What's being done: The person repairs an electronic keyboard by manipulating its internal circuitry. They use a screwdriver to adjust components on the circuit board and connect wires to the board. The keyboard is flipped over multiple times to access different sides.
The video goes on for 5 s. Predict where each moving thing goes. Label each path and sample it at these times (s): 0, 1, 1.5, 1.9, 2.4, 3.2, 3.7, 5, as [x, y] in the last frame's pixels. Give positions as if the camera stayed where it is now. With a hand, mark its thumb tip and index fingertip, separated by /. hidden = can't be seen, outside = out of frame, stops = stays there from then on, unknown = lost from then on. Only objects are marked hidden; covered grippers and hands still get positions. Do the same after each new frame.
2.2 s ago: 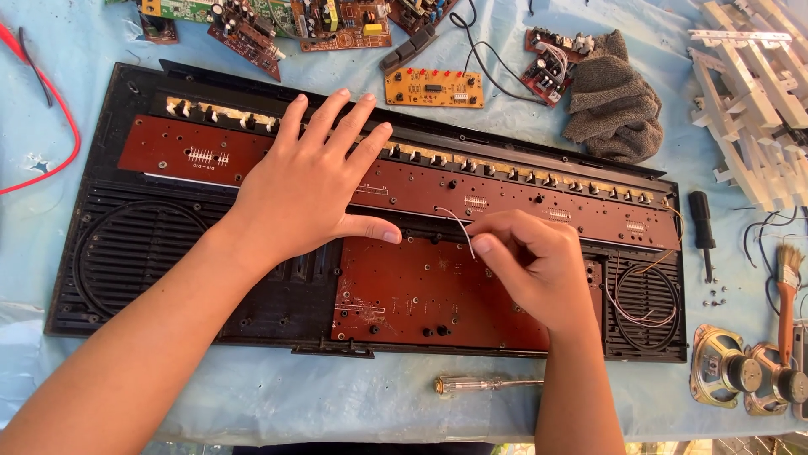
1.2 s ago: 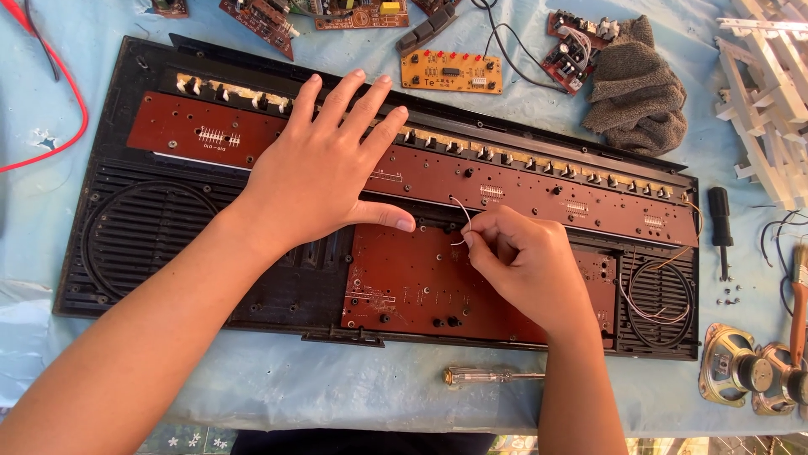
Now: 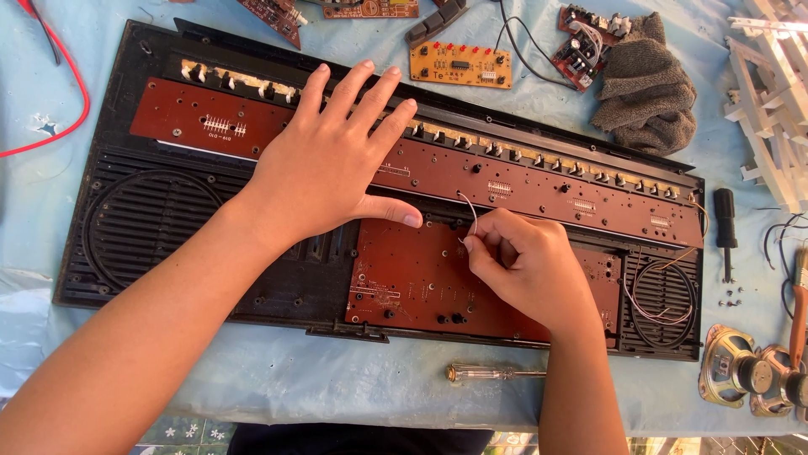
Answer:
left hand: [421, 226]/[408, 100] [421, 227]/[409, 100] [420, 227]/[408, 101] [420, 227]/[408, 101] [430, 233]/[424, 105] [430, 236]/[411, 240] [415, 238]/[412, 240] [432, 225]/[428, 238]
right hand: [474, 245]/[476, 250] [469, 240]/[474, 239] [463, 243]/[468, 241] [473, 236]/[472, 241] [471, 233]/[465, 249] [451, 234]/[452, 248] [460, 229]/[459, 239] [467, 230]/[461, 238]

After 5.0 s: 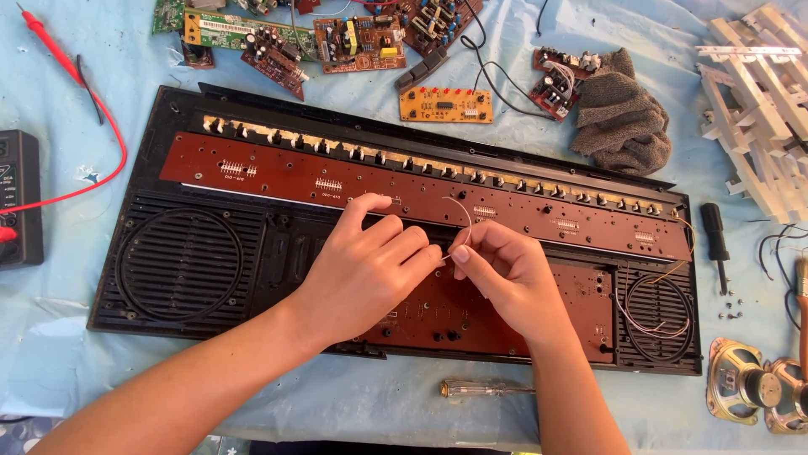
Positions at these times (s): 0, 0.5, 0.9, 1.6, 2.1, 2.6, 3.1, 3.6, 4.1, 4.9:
short thin white wire: [470, 227] [466, 228] [471, 225] [472, 235] [482, 231] [487, 238] [489, 235] [480, 238] [477, 269] [486, 265]
left hand: [425, 246]/[421, 258] [439, 259]/[428, 261] [442, 265]/[425, 252] [428, 267]/[420, 207] [439, 275]/[436, 211] [437, 273]/[434, 211] [439, 274]/[442, 213] [443, 262]/[451, 214] [445, 251]/[439, 251] [459, 274]/[452, 245]
right hand: [457, 249]/[452, 257] [451, 251]/[449, 261] [468, 236]/[461, 255] [475, 238]/[467, 267] [488, 243]/[489, 271] [491, 248]/[487, 278] [491, 248]/[490, 276] [480, 255]/[484, 277] [476, 273]/[481, 298] [488, 261]/[486, 270]

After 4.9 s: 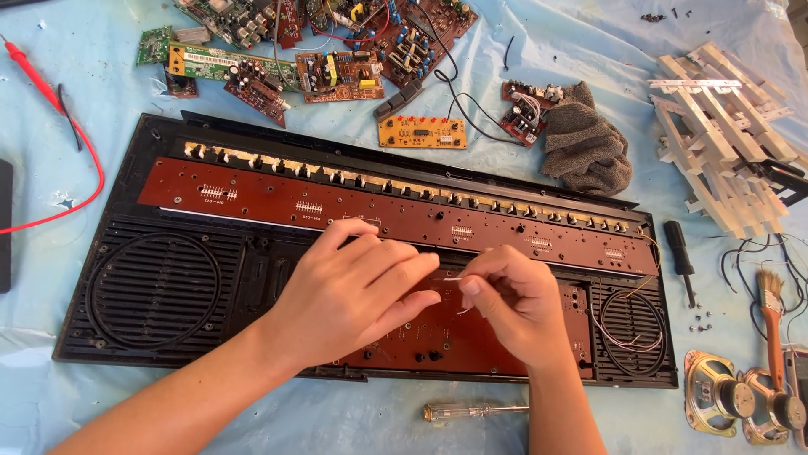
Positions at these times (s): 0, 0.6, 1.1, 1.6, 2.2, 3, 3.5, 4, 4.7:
short thin white wire: [465, 283] [476, 243] [477, 246] [478, 246] [476, 246] [439, 267] [484, 245] [466, 239] [464, 240]
left hand: [438, 292]/[430, 264] [421, 271]/[412, 237] [407, 270]/[399, 232] [406, 270]/[398, 232] [407, 270]/[399, 234] [423, 277]/[415, 269] [422, 276]/[415, 237] [408, 278]/[405, 237] [407, 279]/[406, 236]
right hand: [466, 279]/[465, 289] [464, 239]/[463, 244] [462, 241]/[460, 244] [462, 239]/[461, 243] [459, 239]/[459, 244] [434, 269]/[431, 263] [467, 238]/[462, 233] [451, 229]/[443, 227] [447, 230]/[442, 230]

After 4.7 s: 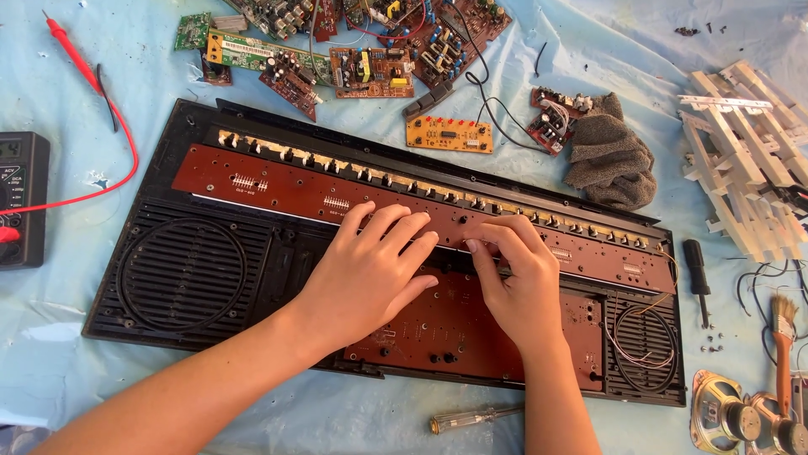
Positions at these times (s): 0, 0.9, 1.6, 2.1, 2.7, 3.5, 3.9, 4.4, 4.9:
right hand: [471, 236]/[467, 236] [471, 240]/[465, 238] [469, 239]/[463, 240] [470, 241]/[464, 241] [469, 243]/[464, 244] [476, 239]/[464, 234] [474, 241]/[467, 238] [472, 247]/[472, 244] [467, 246]/[482, 247]

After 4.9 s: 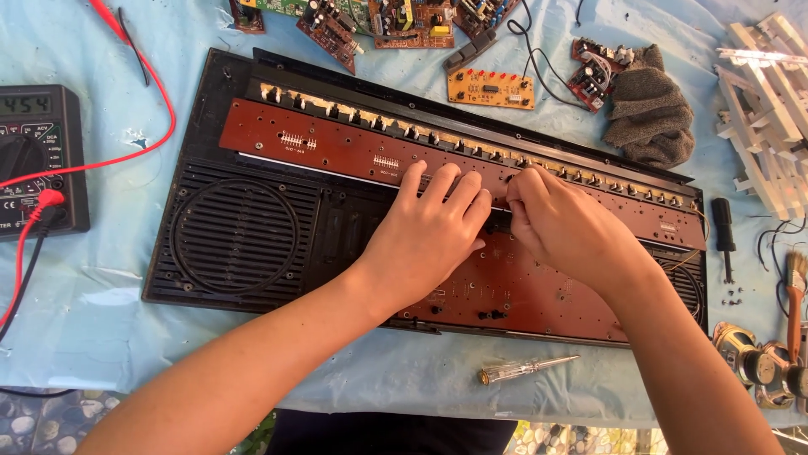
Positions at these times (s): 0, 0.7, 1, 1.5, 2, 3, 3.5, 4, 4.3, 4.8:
short thin white wire: hidden hidden [506, 202] [525, 202] hidden hidden hidden hidden hidden hidden
right hand: [514, 204]/[529, 204] [515, 204]/[529, 199] [518, 210]/[527, 201] [525, 201]/[522, 191] [515, 203]/[522, 202] [517, 200]/[516, 196] [515, 203]/[520, 206] stops

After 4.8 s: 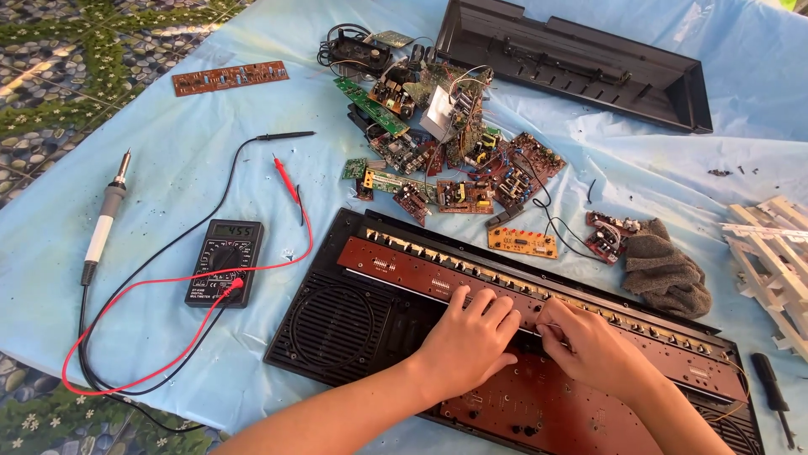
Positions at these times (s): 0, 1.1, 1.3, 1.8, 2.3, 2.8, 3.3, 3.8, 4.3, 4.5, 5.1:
short thin white wire: hidden hidden [573, 331] [556, 341] [556, 346] [562, 350] [545, 347] stops
right hand: [542, 332]/[547, 332] [542, 332]/[543, 331] [559, 334]/[549, 329] [569, 354]/[570, 357] [568, 368]/[566, 363] [578, 367]/[569, 367] [539, 365]/[535, 360] [539, 362]/[536, 359] [534, 365]/[538, 363] [534, 366]/[538, 365] [536, 366]/[542, 367]

